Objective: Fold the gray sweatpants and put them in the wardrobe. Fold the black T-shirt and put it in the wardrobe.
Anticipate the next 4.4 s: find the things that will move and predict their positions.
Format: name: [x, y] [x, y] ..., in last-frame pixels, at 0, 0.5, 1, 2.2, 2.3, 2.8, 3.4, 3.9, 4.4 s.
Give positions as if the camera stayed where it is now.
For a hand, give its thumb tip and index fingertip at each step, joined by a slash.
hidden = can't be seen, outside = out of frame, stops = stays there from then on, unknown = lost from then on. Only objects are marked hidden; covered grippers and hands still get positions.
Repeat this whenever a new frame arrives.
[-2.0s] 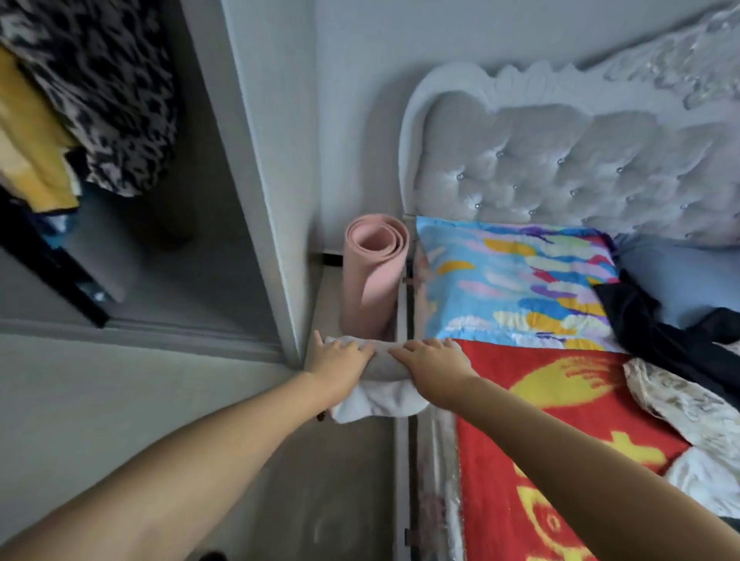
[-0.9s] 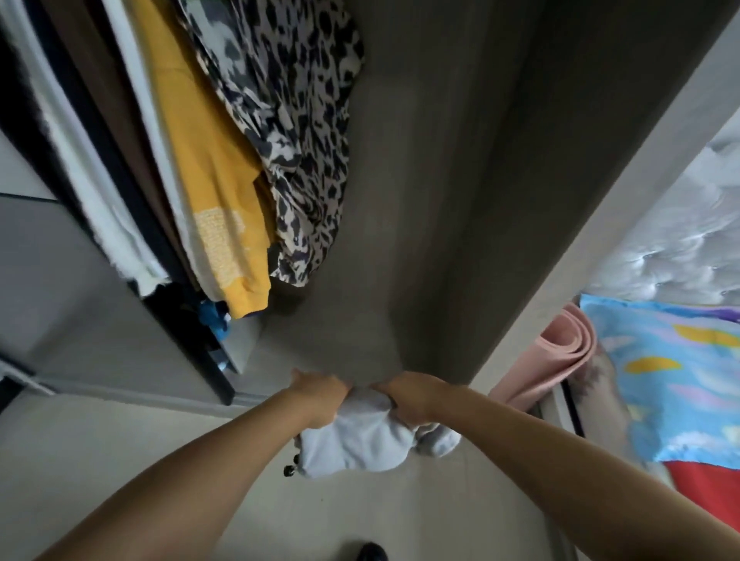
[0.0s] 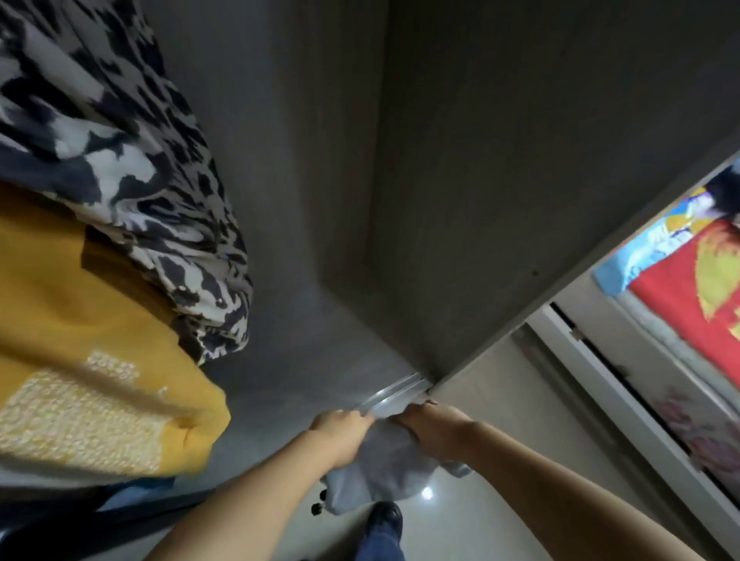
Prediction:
folded gray sweatpants: [382, 463] [377, 367] [359, 323] [390, 326] [390, 326] hidden hidden hidden hidden
right hand: [411, 433]/[396, 423] [389, 343]/[384, 340] [392, 334]/[393, 334] [400, 335]/[405, 326] [400, 331]/[411, 327] [526, 414]/[529, 403] outside outside outside

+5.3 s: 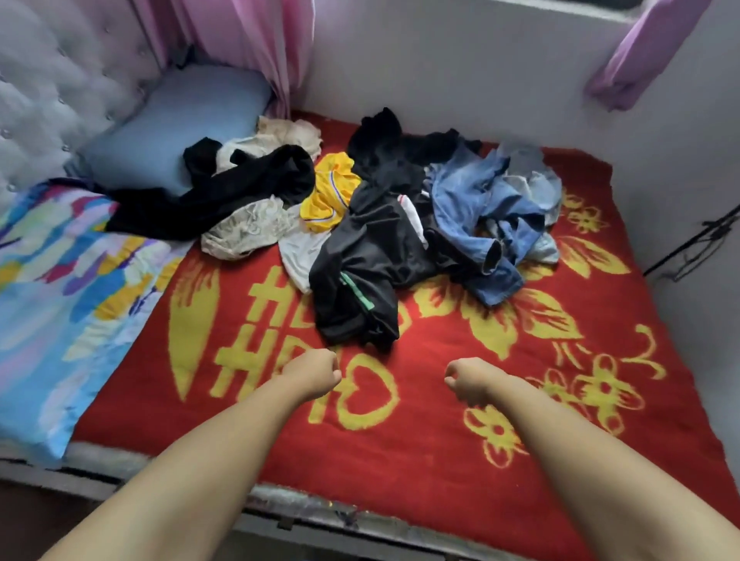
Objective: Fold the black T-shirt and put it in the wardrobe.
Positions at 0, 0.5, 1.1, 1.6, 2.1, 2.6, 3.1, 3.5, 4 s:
black printed long-sleeve T-shirt: [364, 264] [364, 264] [354, 285] [350, 296] [347, 279] [377, 246] [381, 208] [378, 217] [366, 260]
left hand: [335, 367]/[334, 372] [336, 344]/[337, 334] [316, 336]/[321, 338] [308, 220]/[312, 231] [380, 122]/[365, 134] [308, 128]/[307, 124] [241, 55]/[271, 56] [232, 33]/[260, 35] outside/[248, 75]
right hand: [450, 373]/[450, 381] [387, 328]/[391, 314] [394, 346]/[384, 341] [428, 310]/[421, 319] [363, 194]/[371, 179] [451, 25]/[444, 35] [560, 28]/[542, 34] [545, 24]/[508, 41] [510, 120]/[489, 145]

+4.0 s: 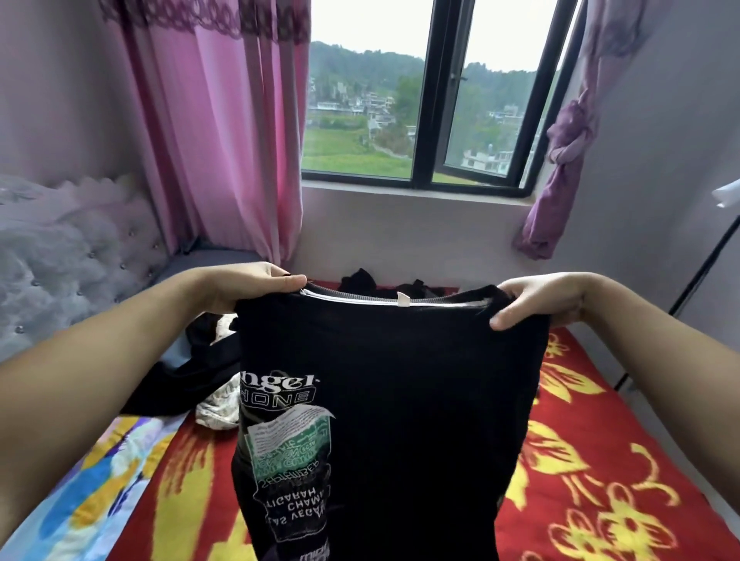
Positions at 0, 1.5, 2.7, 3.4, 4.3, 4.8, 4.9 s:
black printed long-sleeve T-shirt: [387, 428] [389, 405] [399, 363] [472, 363] [351, 526] [361, 544] [365, 536]
left hand: [313, 288]/[305, 308] [414, 264]/[404, 229] [361, 213]/[352, 214] [395, 275]/[387, 273] outside outside outside/[345, 559]
right hand: [493, 335]/[475, 336] [424, 279]/[399, 259] [493, 347]/[494, 344] [561, 373]/[552, 364] [453, 550]/[443, 553] [457, 451]/[471, 454] [456, 443]/[459, 447]

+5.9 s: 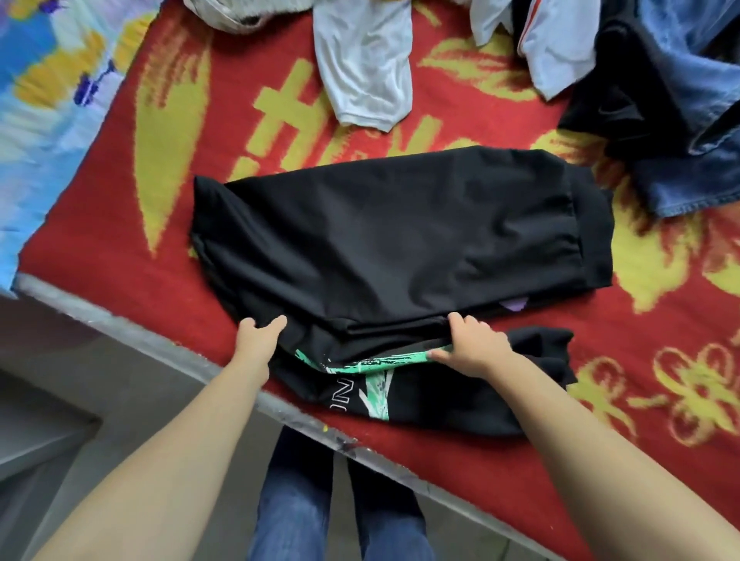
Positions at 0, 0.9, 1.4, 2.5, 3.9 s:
black printed long-sleeve T-shirt: [393, 278] [386, 291] [392, 280] [381, 298] [385, 253]
left hand: [285, 318]/[259, 320] [255, 319]/[262, 310] [285, 301]/[297, 297] [256, 339]/[236, 340] [287, 286]/[268, 293]
right hand: [427, 352]/[453, 330] [515, 454]/[525, 467] [628, 392]/[619, 361] [546, 450]/[545, 442] [388, 315]/[397, 274]

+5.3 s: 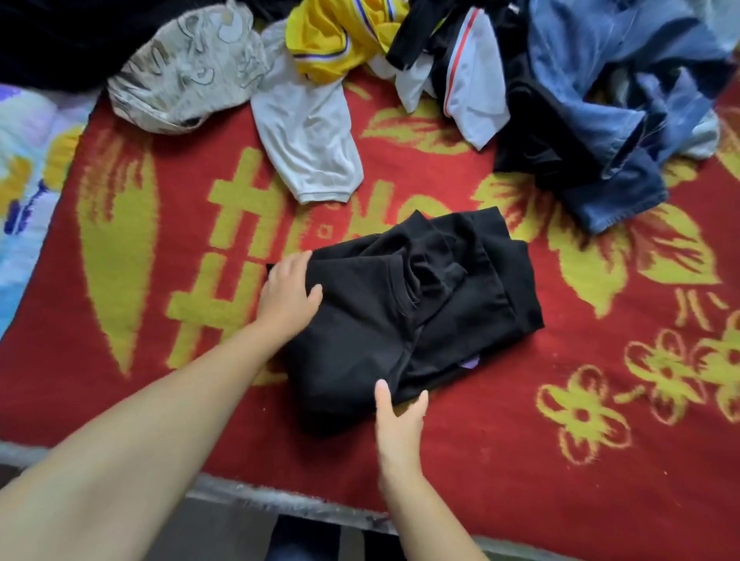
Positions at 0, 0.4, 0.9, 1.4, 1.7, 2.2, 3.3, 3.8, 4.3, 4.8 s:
black printed long-sleeve T-shirt: [399, 312] [406, 310] [409, 373] [411, 360] [415, 363] [402, 403] [410, 356] [408, 355] [403, 357] [402, 350]
left hand: [318, 281]/[307, 250] [317, 294]/[298, 280] [318, 435]/[302, 418] [387, 371]/[375, 327] [356, 494]/[381, 429] [310, 489]/[349, 485] [391, 316]/[379, 281] [376, 322]/[364, 285] [302, 370]/[285, 336] [331, 415]/[377, 363]
right hand: [376, 386]/[419, 391] [345, 389]/[350, 402] [501, 477]/[514, 470] [435, 423]/[443, 384] [418, 531]/[425, 454] [460, 525]/[421, 481] [451, 337]/[470, 307] [472, 351]/[495, 322] [460, 408]/[488, 376] [431, 456]/[417, 383]

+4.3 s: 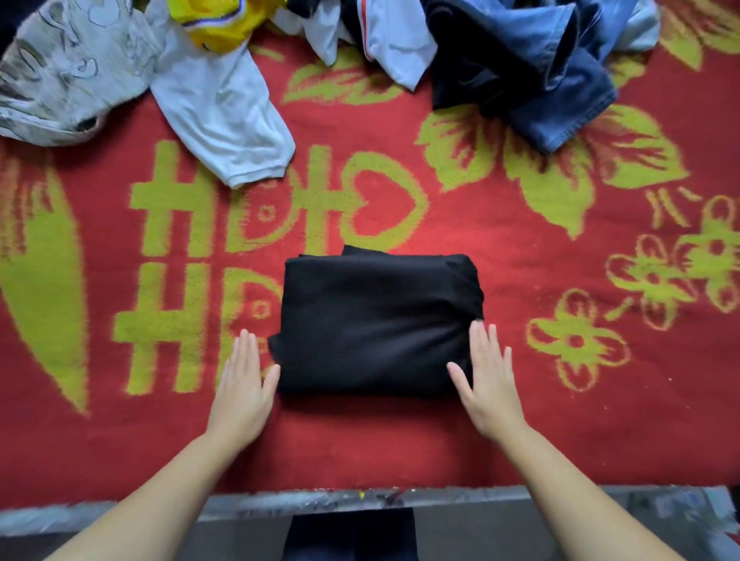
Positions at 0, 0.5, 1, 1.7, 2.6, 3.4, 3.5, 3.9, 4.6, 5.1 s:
black printed long-sleeve T-shirt: [378, 324] [379, 319] [378, 299] hidden hidden hidden hidden outside outside outside
left hand: [275, 363]/[250, 333] [318, 402]/[352, 338] [327, 331]/[359, 282] unknown
right hand: [447, 361]/[470, 322] [431, 418]/[399, 348] [428, 332]/[396, 289] unknown

